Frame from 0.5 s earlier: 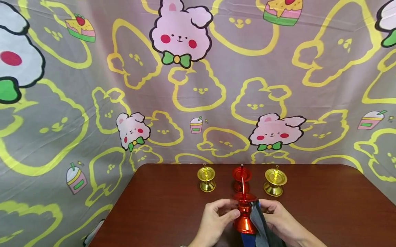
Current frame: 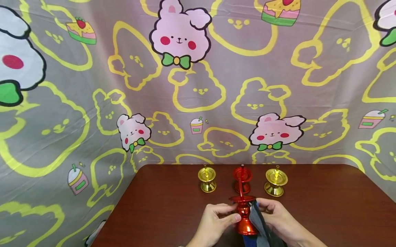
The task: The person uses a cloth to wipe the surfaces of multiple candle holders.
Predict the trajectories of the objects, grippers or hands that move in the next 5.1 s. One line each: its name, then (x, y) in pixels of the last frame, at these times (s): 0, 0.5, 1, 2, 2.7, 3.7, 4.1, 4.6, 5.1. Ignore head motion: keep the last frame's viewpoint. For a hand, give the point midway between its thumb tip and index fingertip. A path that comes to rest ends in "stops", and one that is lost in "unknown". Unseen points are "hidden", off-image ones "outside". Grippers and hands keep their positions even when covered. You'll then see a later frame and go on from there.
red metallic candle holder: (244, 211) (240, 209) (237, 200) (240, 209) (238, 206) (243, 210) (242, 209) (239, 207) (238, 204)
blue and grey cloth: (260, 227) (256, 226) (246, 223) (255, 227) (254, 228) (258, 228) (259, 229) (259, 230) (258, 233)
right hand: (249, 211) (244, 208) (239, 209) (246, 207) (242, 206) unknown

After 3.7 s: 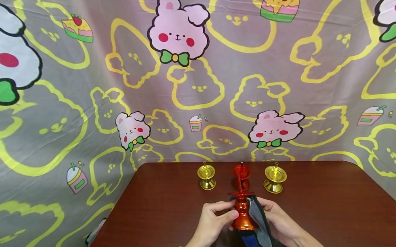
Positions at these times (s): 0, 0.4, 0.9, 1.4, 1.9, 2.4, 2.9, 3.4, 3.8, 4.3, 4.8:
red metallic candle holder: (243, 207) (241, 206) (238, 204) (237, 202) (240, 202) (239, 201) (238, 199) (240, 203) (240, 201) (238, 194) (241, 197)
blue and grey cloth: (257, 225) (258, 226) (258, 227) (257, 230) (260, 233) (264, 236) (262, 235) (263, 237) (264, 237) (260, 235) (264, 234)
left hand: (238, 208) (237, 207) (237, 206) (236, 204) (235, 202) (237, 201) (237, 201) (236, 204) (236, 201) (238, 200) (237, 196)

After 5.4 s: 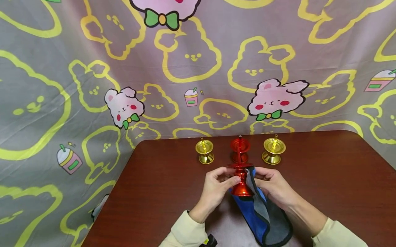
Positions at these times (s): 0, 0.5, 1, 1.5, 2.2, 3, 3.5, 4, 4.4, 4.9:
red metallic candle holder: (241, 176) (239, 174) (238, 172) (238, 176) (237, 175) (237, 175) (238, 179) (236, 177) (234, 173) (237, 174)
right hand: (248, 177) (245, 177) (244, 175) (247, 176) (243, 175) (244, 175) (244, 179) (243, 177) (238, 179) (244, 175)

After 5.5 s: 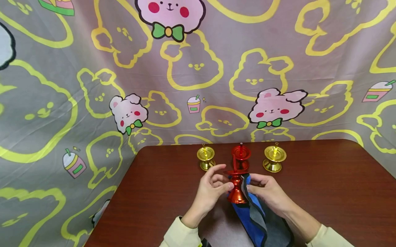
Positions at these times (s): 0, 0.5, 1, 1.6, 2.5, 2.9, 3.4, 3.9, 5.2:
red metallic candle holder: (236, 183) (234, 180) (236, 181) (221, 182) (182, 159) stops
gold metallic candle holder: (206, 158) (206, 158) (206, 158) (206, 158) (206, 158) (206, 158) (206, 158) (206, 156) (231, 192)
blue and grey cloth: (259, 215) (257, 215) (258, 215) (257, 209) (259, 208) (258, 208) (258, 208) (257, 208) (259, 198)
left hand: (230, 177) (231, 176) (231, 177) (217, 175) (178, 157) (178, 158) (202, 164) (207, 158) (234, 193)
right hand: (243, 184) (238, 183) (243, 182) (248, 183) (260, 190) (261, 190) (260, 190) (260, 192) (261, 179)

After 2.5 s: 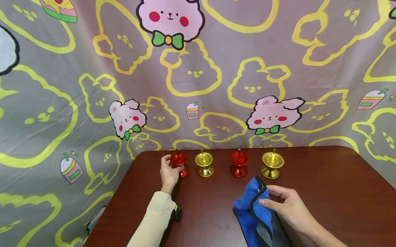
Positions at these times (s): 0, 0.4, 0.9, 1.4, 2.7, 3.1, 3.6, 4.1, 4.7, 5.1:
gold metallic candle holder: (204, 164) (204, 164) (204, 164) (204, 161) (229, 198) (235, 208) (237, 208) (238, 208) (239, 202) (241, 205)
blue and grey cloth: (257, 215) (256, 214) (256, 215) (255, 215) (257, 204) (259, 212) (259, 218) (253, 217) (260, 215) (262, 216)
left hand: (176, 161) (176, 163) (200, 170) (205, 163) (232, 199) (238, 210) (242, 212) (243, 214) (242, 206) (243, 209)
right hand: (258, 196) (259, 196) (258, 196) (258, 199) (258, 185) (252, 195) (249, 201) (244, 203) (249, 194) (253, 193)

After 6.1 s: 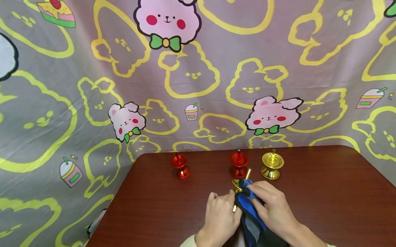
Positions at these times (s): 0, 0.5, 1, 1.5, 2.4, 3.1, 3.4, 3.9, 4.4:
gold metallic candle holder: (238, 193) (243, 202) (240, 201) (235, 193) (227, 190) (237, 200) (237, 201) (238, 198) (234, 195)
left hand: (238, 199) (241, 207) (243, 209) (238, 201) (232, 195) (242, 205) (243, 206) (242, 201) (238, 197)

